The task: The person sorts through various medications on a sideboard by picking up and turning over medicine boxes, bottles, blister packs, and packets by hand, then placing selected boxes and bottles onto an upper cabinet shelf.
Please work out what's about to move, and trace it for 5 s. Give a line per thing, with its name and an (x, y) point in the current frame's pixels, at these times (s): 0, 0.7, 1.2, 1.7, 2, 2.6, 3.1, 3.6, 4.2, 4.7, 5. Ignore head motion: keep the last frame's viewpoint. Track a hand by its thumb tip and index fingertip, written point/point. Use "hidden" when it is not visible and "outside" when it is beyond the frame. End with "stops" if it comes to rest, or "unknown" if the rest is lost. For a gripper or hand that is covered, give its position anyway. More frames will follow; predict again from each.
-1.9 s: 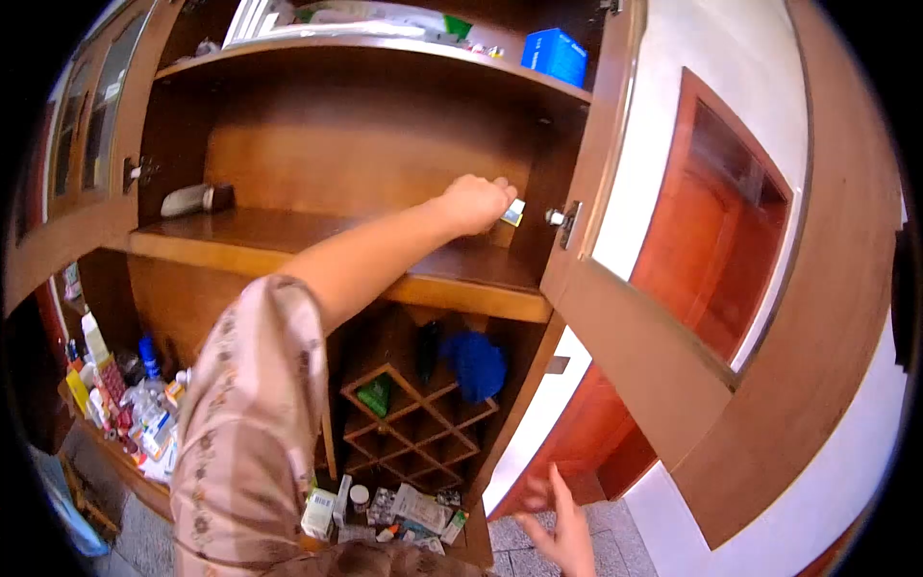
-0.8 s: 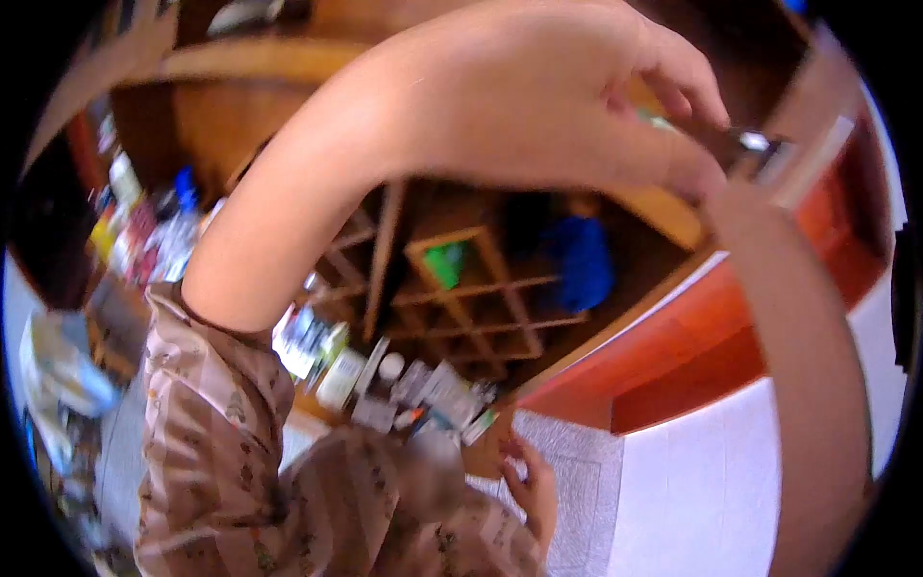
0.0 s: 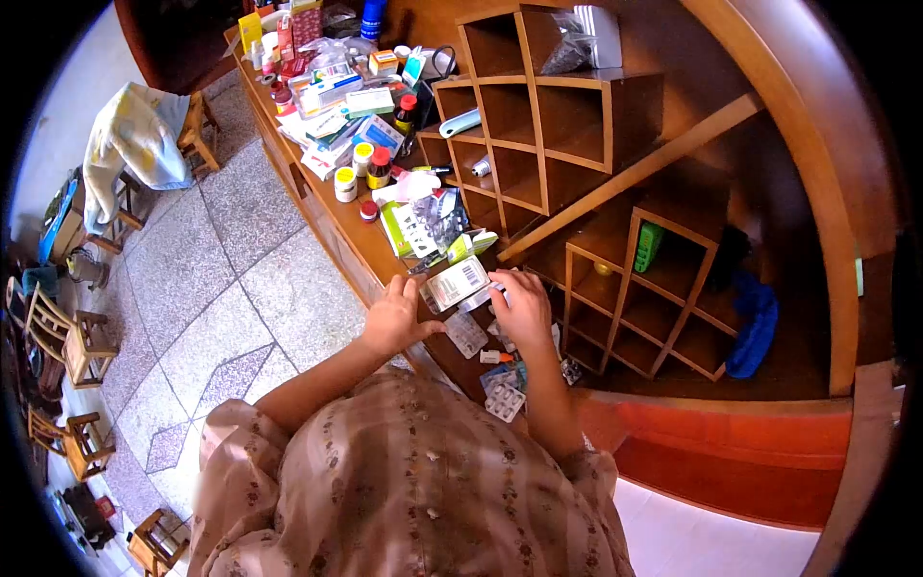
white and magenta medicine box: (456, 284) (442, 292) (409, 301) (417, 299) (417, 304) (396, 316) (330, 320) (371, 308) (512, 206) hidden (850, 210)
left hand: (440, 324)/(422, 277) (413, 312)/(408, 279) (351, 267)/(378, 236) (372, 250)/(388, 237) (375, 245)/(397, 242) (349, 242)/(382, 254) (328, 310)/(318, 273) (366, 340)/(372, 263) (489, 276)/(468, 137) unknown
right hand: (494, 291)/(497, 275) (511, 302)/(515, 272) (449, 344)/(455, 274) (452, 357)/(460, 277) (444, 367)/(456, 287) (419, 382)/(435, 288) (468, 326)/(485, 292) (395, 359)/(418, 285) (461, 325)/(553, 263) (600, 444)/(653, 429) (582, 505)/(618, 512)

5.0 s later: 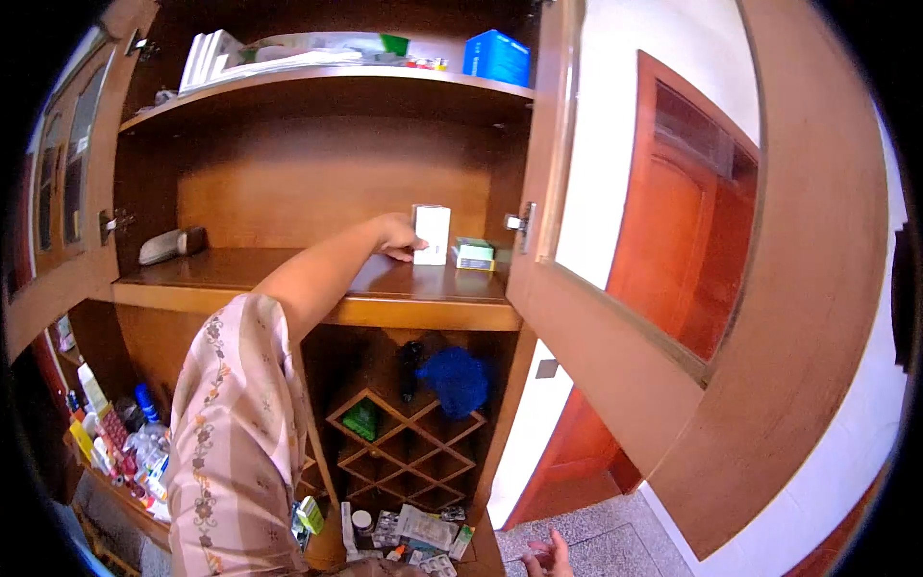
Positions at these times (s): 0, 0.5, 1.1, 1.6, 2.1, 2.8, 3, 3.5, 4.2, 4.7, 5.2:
white pill bottle with yellow-topped cap: (217, 530) (217, 530) (217, 530) (217, 530) (217, 530) (195, 524) (203, 526) (252, 438) (484, 258) (295, 385) (286, 478)
left hand: (429, 244)/(426, 239) (427, 255)/(421, 250) (155, 516)/(157, 515) (183, 533)/(186, 534) (211, 542)/(198, 529) (191, 531)/(199, 518) (195, 536)/(206, 516) (260, 470)/(253, 419) (488, 270)/(476, 260) (261, 387)/(335, 353) (298, 498)/(271, 457)
right hand: (524, 557)/(553, 531) (522, 559)/(529, 547) (429, 553)/(423, 529) (350, 547)/(345, 533) (357, 548)/(354, 540) (363, 547)/(360, 538) (363, 551)/(355, 541) (346, 543)/(331, 526) (463, 557)/(458, 546) (445, 548)/(441, 541) (299, 491)/(292, 448)

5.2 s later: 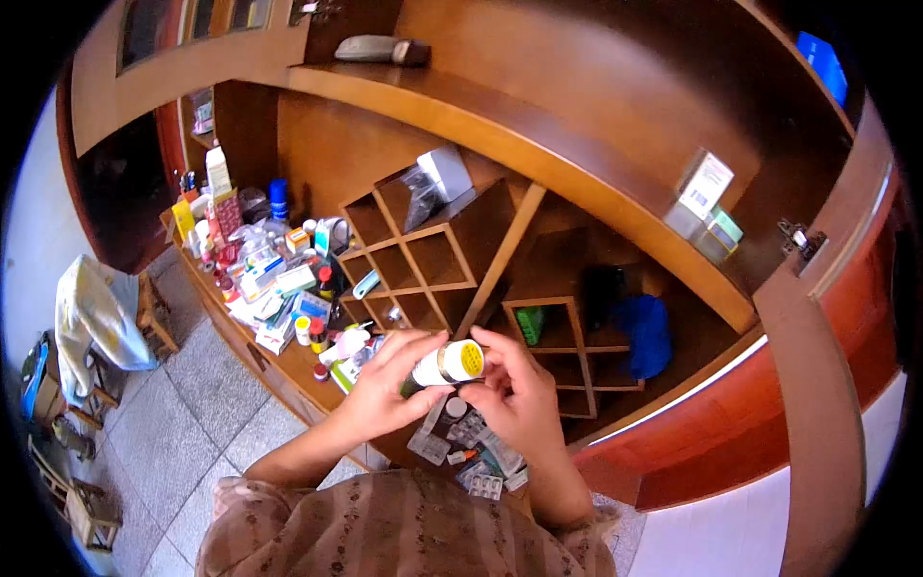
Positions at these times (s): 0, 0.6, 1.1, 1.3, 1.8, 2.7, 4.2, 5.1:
white pill bottle with yellow-topped cap: (447, 365) (379, 414) (388, 397) (392, 399) (382, 465) (385, 433) (391, 417) (399, 414)
left hand: (445, 391)/(445, 335) (371, 443)/(384, 402) (389, 424)/(383, 382) (393, 421)/(387, 376) (360, 477)/(399, 457) (375, 455)/(390, 416) (397, 436)/(395, 399) (401, 434)/(398, 396)
right hand: (459, 390)/(479, 335) (396, 438)/(360, 399) (399, 424)/(383, 367) (402, 411)/(396, 362) (414, 486)/(393, 479) (427, 427)/(412, 416) (404, 424)/(397, 384) (417, 401)/(418, 375)

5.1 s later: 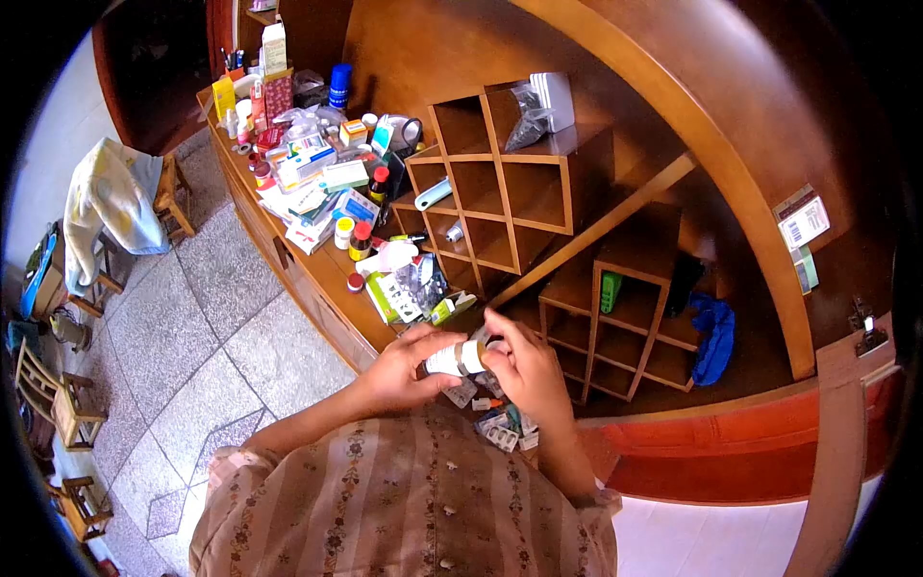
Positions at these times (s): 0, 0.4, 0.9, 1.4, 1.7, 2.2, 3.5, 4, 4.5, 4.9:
white pill bottle with yellow-topped cap: (454, 359) (458, 360) (437, 356) (458, 372) (463, 375) (471, 370) (785, 327) (815, 248) (814, 233) (839, 244)
second white pill bottle with yellow-topped cap: (345, 232) (345, 232) (345, 232) (345, 232) (338, 233) (312, 266) (519, 289) (502, 303) (474, 291) (431, 282)
left hand: (455, 384)/(461, 340) (457, 385)/(463, 341) (433, 378)/(436, 335) (333, 245)/(342, 211) (341, 245)/(337, 222) (290, 278)/(324, 214) (517, 339)/(523, 258) (497, 333)/(516, 271) (468, 308)/(487, 260) (426, 291)/(443, 257)
right hand: (485, 351)/(491, 321) (481, 354)/(499, 347) (449, 374)/(453, 341) (466, 386)/(479, 356) (469, 390)/(484, 360) (484, 382)/(488, 347) (763, 329)/(805, 302) (815, 240)/(828, 233) (803, 234)/(819, 211) (845, 241)/(859, 237)

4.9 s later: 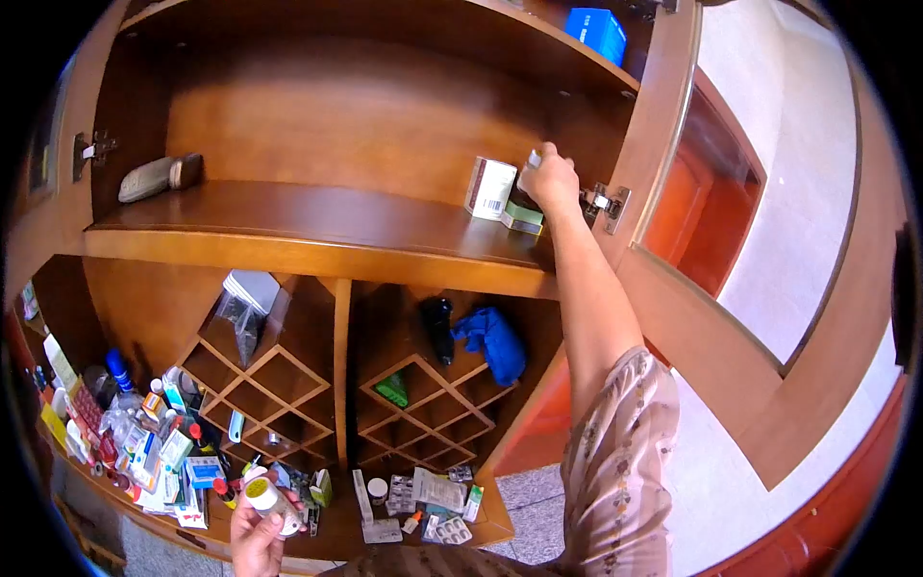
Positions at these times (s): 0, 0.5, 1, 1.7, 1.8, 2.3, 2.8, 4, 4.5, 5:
second white pill bottle with yellow-topped cap: (273, 505) (266, 504) (270, 514) (535, 208) (540, 212) (545, 224) stops
amber pill bottle with white cap: (376, 490) (376, 490) (376, 490) (376, 490) (376, 490) (376, 490) (376, 490) (416, 496) (404, 488) (504, 202)
left hand: (274, 513)/(267, 480) (269, 512)/(264, 479) (279, 528)/(262, 486) (555, 211)/(535, 195) (554, 217)/(537, 200) (544, 226)/(534, 211) (379, 493)/(376, 485) (430, 541)/(380, 512) (438, 505)/(398, 483) (531, 241)/(493, 207)
right hand: (533, 166)/(546, 146) (522, 185)/(532, 167) (532, 178)/(541, 164) (541, 501)/(544, 476) (556, 513)/(559, 493) (566, 530)/(569, 517) (486, 501)/(486, 493) (444, 497)/(412, 465) (450, 494)/(426, 451) (508, 477)/(495, 464)

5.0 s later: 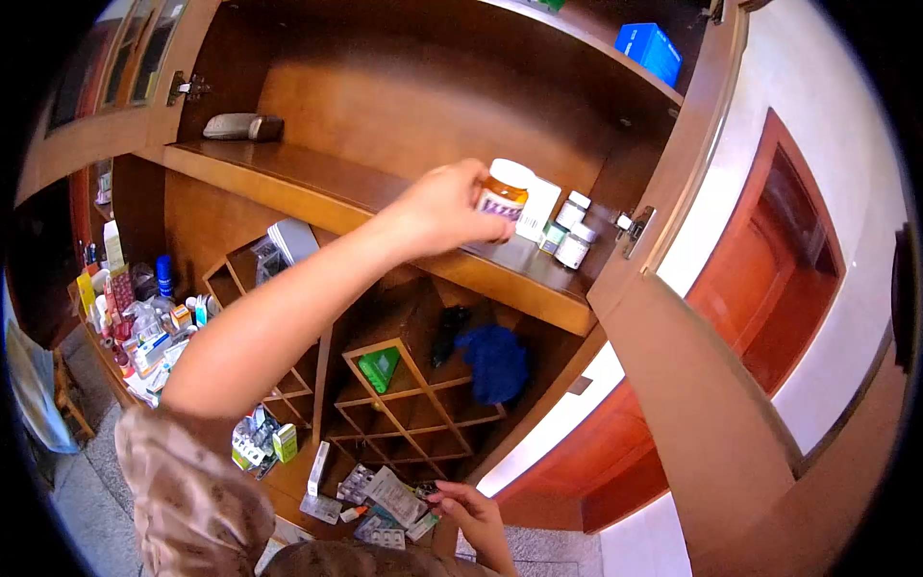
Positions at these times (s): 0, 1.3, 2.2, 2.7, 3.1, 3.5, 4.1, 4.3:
amber pill bottle with white cap: (503, 195) hidden hidden hidden (495, 244) (495, 244) hidden hidden
white and teal cotton swab packet: (395, 496) (395, 496) (391, 489) (412, 473) (343, 487) (327, 485) (276, 506) (283, 492)
left hand: (511, 232)/(489, 197) (514, 249)/(498, 242) (304, 570)/(305, 563) (326, 557)/(325, 545) (327, 526)/(334, 518) (317, 521)/(323, 514) (269, 522)/(268, 522) (274, 503)/(268, 491)
right hand: (444, 500)/(439, 483) (475, 537)/(477, 528) (393, 514)/(401, 483) (427, 490)/(419, 482) (368, 503)/(355, 496) (344, 512)/(337, 495) (370, 502)/(366, 484) (329, 492)/(319, 471)

